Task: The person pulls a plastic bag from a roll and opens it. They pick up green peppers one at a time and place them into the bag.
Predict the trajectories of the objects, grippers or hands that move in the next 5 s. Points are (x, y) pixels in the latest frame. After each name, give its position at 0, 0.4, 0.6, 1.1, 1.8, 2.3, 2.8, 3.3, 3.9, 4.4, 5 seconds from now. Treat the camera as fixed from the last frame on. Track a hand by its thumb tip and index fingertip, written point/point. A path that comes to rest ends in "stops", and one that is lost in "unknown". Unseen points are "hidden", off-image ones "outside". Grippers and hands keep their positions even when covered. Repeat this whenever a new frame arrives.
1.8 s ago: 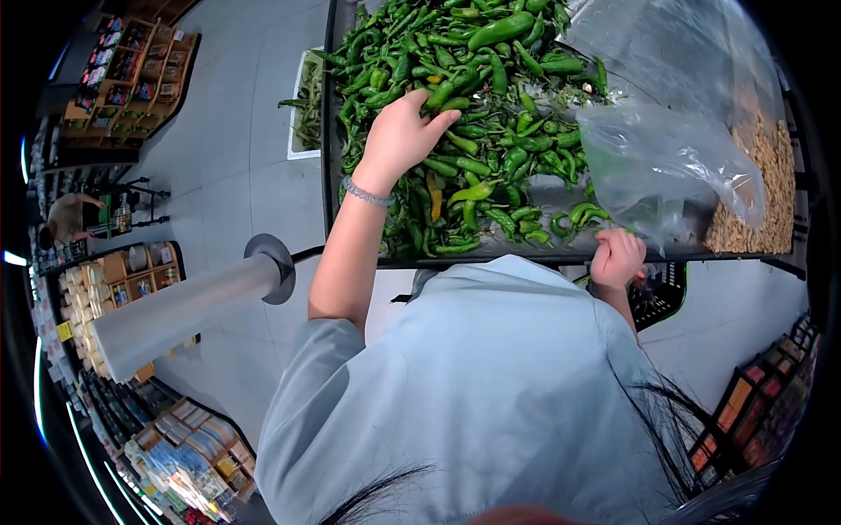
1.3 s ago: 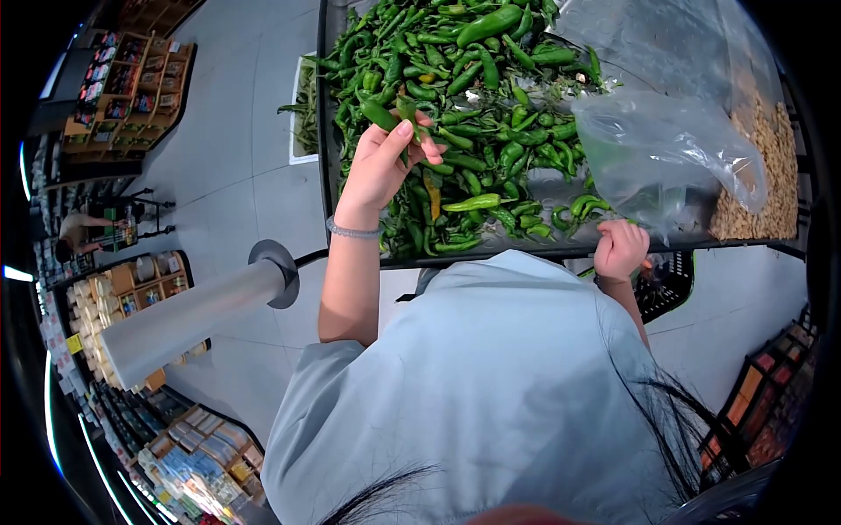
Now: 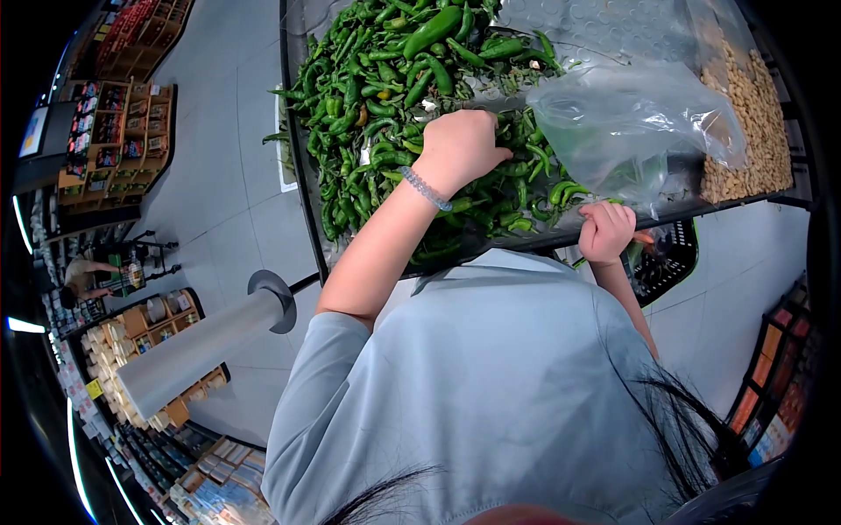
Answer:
long dark green pepper: hidden hidden hidden hidden (494, 223) (459, 226) (457, 223) (459, 217) (484, 204) (444, 185) (463, 215)
short green pepper: hidden hidden hidden hidden (512, 205) (472, 205) (467, 205) (468, 200) (495, 197) (490, 180) (483, 158)
curved light green pepper: hidden (489, 129) (479, 135) (500, 168) (527, 219) (500, 206) (495, 209) (494, 202) (520, 184) (472, 167) (485, 209)
left hand: (507, 155)/(483, 135) (492, 135)/(470, 136) (476, 135)/(457, 140) (436, 112)/(420, 103) (485, 157)/(540, 174) (400, 162)/(497, 152) (396, 163)/(493, 151) (400, 161)/(490, 148) (524, 199)/(515, 174) (473, 167)/(471, 172) (444, 153)/(483, 164)
right hand: (592, 217)/(587, 213) (593, 218)/(587, 214) (590, 213)/(586, 209) (587, 201)/(592, 190) (579, 201)/(578, 182) (589, 205)/(594, 195) (576, 205)/(577, 196) (579, 188)/(582, 187) (546, 178)/(539, 178) (503, 193)/(502, 164) (500, 179)/(508, 167)

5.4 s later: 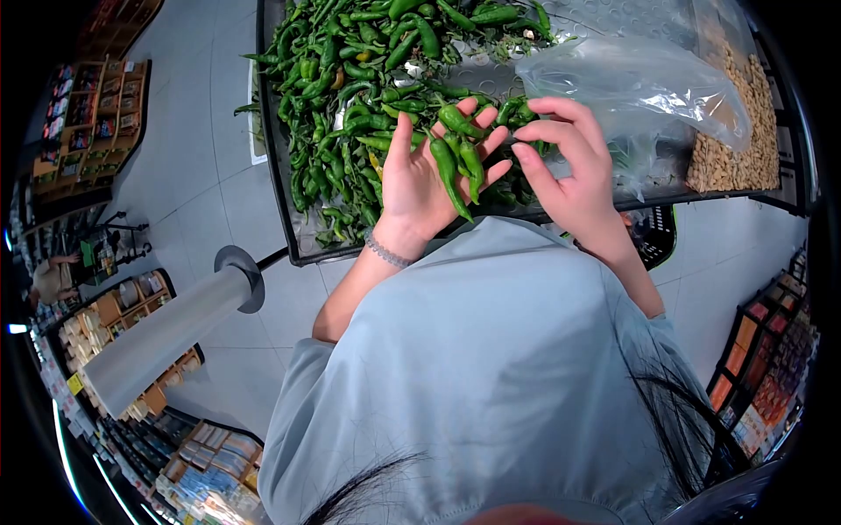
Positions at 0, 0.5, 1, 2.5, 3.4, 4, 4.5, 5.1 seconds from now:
long dark green pepper: (448, 175) (466, 166) (449, 171) hidden (412, 168) (464, 205) (441, 191) (434, 191)
short green pepper: (460, 122) (461, 118) (469, 154) hidden (394, 140) (470, 175) hidden hidden
curved light green pepper: (473, 168) (494, 132) (485, 131) (505, 127) hidden hidden hidden hidden
stubby light green pepper: (602, 180) (602, 180) (602, 180) (602, 180) (577, 167) (506, 138) (431, 150) (422, 160)
left hand: (399, 111)/(473, 100) (416, 107)/(471, 103) (415, 112)/(446, 123) (417, 132)/(404, 118) (344, 109)/(385, 121) (462, 133)/(481, 131) (402, 113)/(429, 124) (415, 119)/(430, 121)
right hand: (519, 144)/(526, 133) (493, 170)/(491, 156) (513, 139)/(505, 135) (538, 161)/(544, 134) (584, 168)/(577, 158) (523, 160)/(522, 135) (497, 146)/(502, 134) (501, 135)/(514, 135)

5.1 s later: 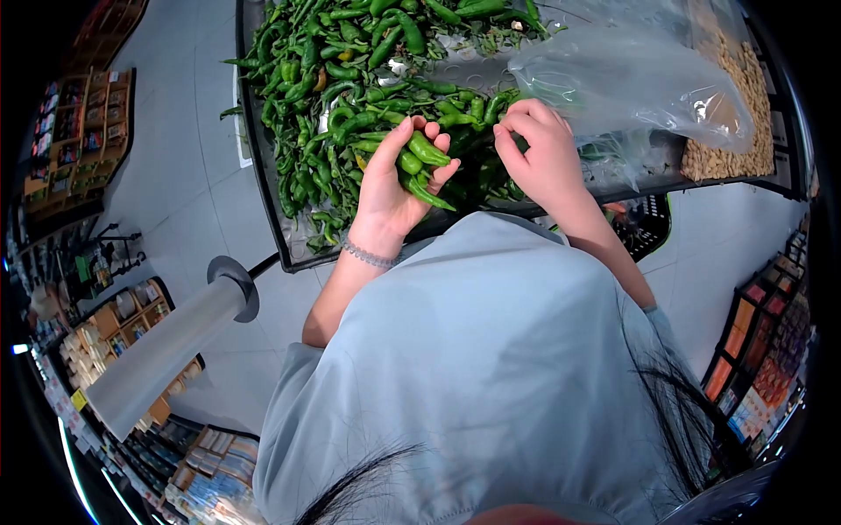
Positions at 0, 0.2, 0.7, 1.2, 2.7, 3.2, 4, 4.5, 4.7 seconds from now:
clear plastic bag: (624, 89) (624, 89) (624, 89) (653, 113) (692, 114) (741, 135) (717, 140) (697, 146) (689, 143)
tapered green pepper: (428, 150) (433, 162) (421, 168) (414, 148) hidden hidden hidden hidden hidden
bent green pepper: hidden (496, 105) (455, 89) (444, 93) stops
glossy pointed green pepper: hidden hidden hidden hidden (641, 164) (641, 164) (691, 115) (710, 115) (710, 115)
left hand: (401, 120)/(417, 121) (410, 130)/(422, 132) (404, 142)/(411, 137) (390, 139)/(393, 128) (594, 146)/(616, 141) (621, 178)/(623, 162) (686, 126)/(688, 131) (710, 142)/(693, 118) (707, 131)/(692, 118)
right hand: (491, 132)/(505, 131) (477, 134)/(500, 135) (496, 119)/(497, 96) (692, 144)/(733, 147) (764, 151)/(775, 142) (775, 152)/(804, 177) (778, 174)/(780, 155) (758, 145)/(778, 115) (747, 142)/(769, 107)

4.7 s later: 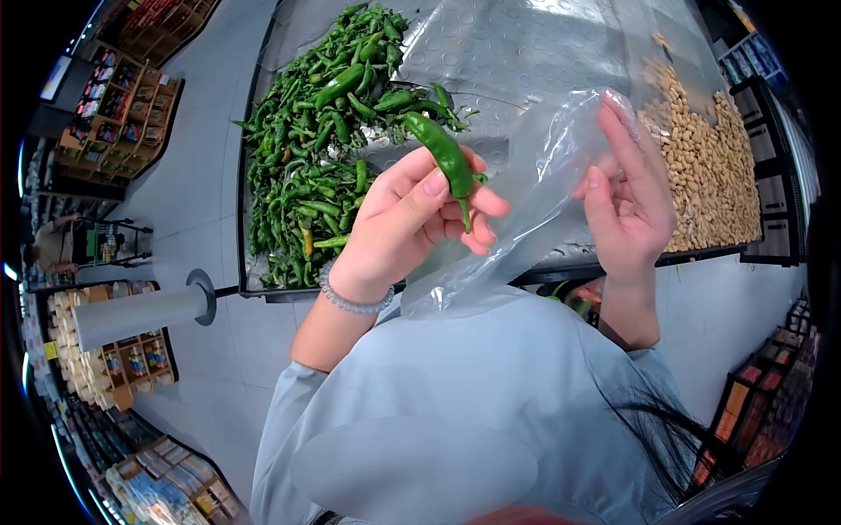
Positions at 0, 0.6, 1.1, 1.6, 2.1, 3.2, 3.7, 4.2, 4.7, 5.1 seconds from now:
clear plastic bag: (532, 197) (523, 190) (535, 208) (515, 212) (505, 215) (494, 215) (484, 207) stops
glossy pointed green pepper: (445, 154) (408, 130) hidden hidden hidden hidden hidden hidden hidden hidden
large thick green pepper: (339, 85) (339, 85) (349, 79) (344, 87) (348, 118) (415, 163) stops
left hand: (435, 169)/(470, 165) (410, 153)/(398, 144) (334, 91)/(321, 82) (321, 106)/(331, 103) (311, 132)/(341, 117) (300, 69)/(280, 60) (324, 101)/(300, 81) (327, 138)/(286, 99) (268, 107)/(277, 94) (252, 159)/(245, 148)
right hand: (595, 174)/(596, 112) (606, 178)/(613, 116) (607, 192)/(624, 145) (583, 210)/(604, 166) (571, 219)/(597, 178) (584, 209)/(599, 177) (559, 180)/(578, 148) (572, 188)/(593, 154) (563, 188)/(584, 157) (564, 188)/(580, 156)

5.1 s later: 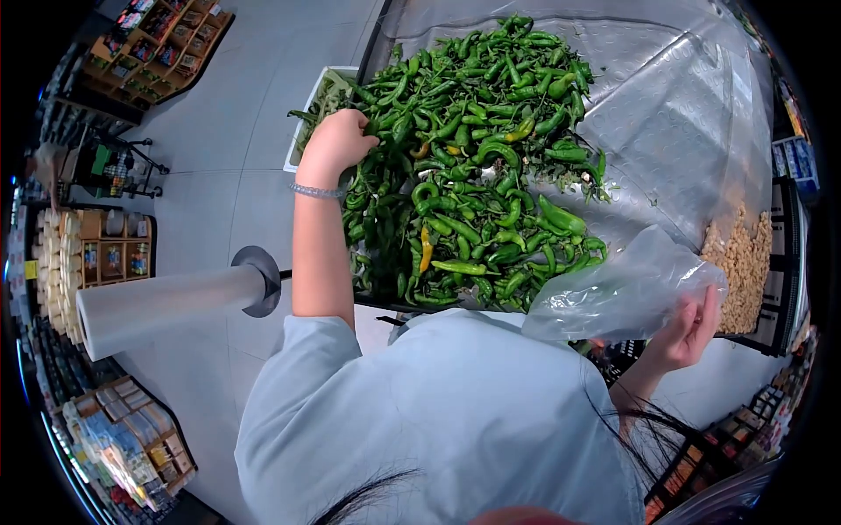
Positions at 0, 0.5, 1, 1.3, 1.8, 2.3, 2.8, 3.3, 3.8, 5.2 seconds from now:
clear plastic bag: (626, 289) (618, 288) (617, 290) (613, 286) (612, 286) (609, 285) (606, 284) (604, 285) (602, 283) (594, 282)
left hand: (376, 139)/(365, 121) (358, 159)/(348, 160) (370, 151)/(384, 128) (375, 165)/(379, 140) (382, 172)/(382, 150) (375, 160)/(373, 147) (367, 182)/(364, 162) (391, 173)/(391, 152) (413, 115)/(425, 107) (364, 192)/(355, 150)
right hand: (695, 306)/(709, 289) (690, 299)/(707, 279) (688, 299)/(704, 279) (684, 296)/(700, 276) (681, 295)/(696, 276) (679, 295)/(694, 274) (676, 292)/(690, 270) (673, 293)/(686, 271) (670, 292)/(682, 271) (663, 286)/(673, 264)

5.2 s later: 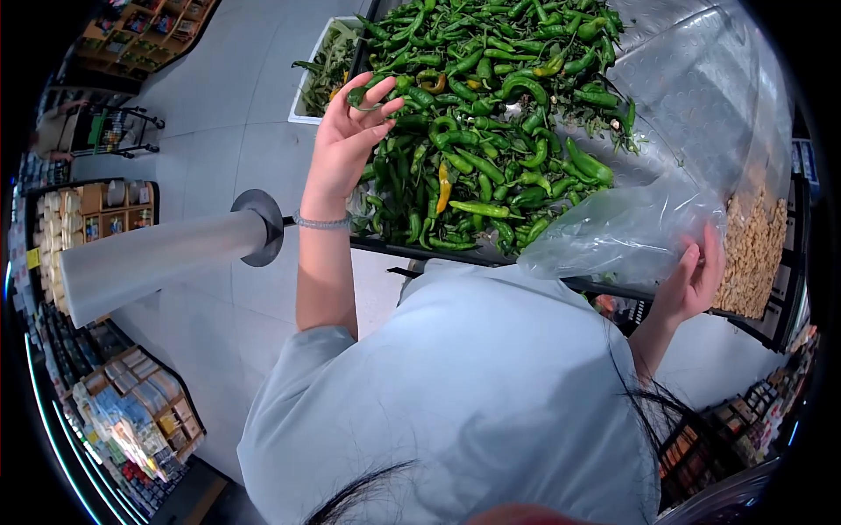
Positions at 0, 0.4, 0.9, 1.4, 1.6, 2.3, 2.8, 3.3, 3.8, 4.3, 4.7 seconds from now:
clear plastic bag: (626, 234) (623, 233) (619, 231) (619, 229) (621, 229) (618, 236) (635, 235) (639, 241) (615, 250) (604, 251) (609, 244)
straight green pepper: hidden hidden hidden hidden hidden hidden hidden (515, 193) (473, 250) stops
left hand: (378, 119)/(368, 76) (365, 114)/(372, 139) (412, 157)/(399, 149) (428, 163)/(412, 153) (412, 151)/(399, 141) (461, 231)/(449, 218) (504, 248)/(507, 234) (497, 201)/(490, 197) (396, 184)/(390, 174) (364, 171)/(348, 147) (382, 132)/(375, 123)
right hand: (696, 246)/(707, 225) (693, 250)/(705, 228) (690, 246)/(702, 224) (689, 245)/(700, 222) (691, 247)/(703, 225) (687, 246)/(696, 227) (714, 247)/(721, 231) (714, 266)/(722, 250) (681, 304)/(693, 290) (675, 303)/(684, 287) (681, 291)/(690, 274)

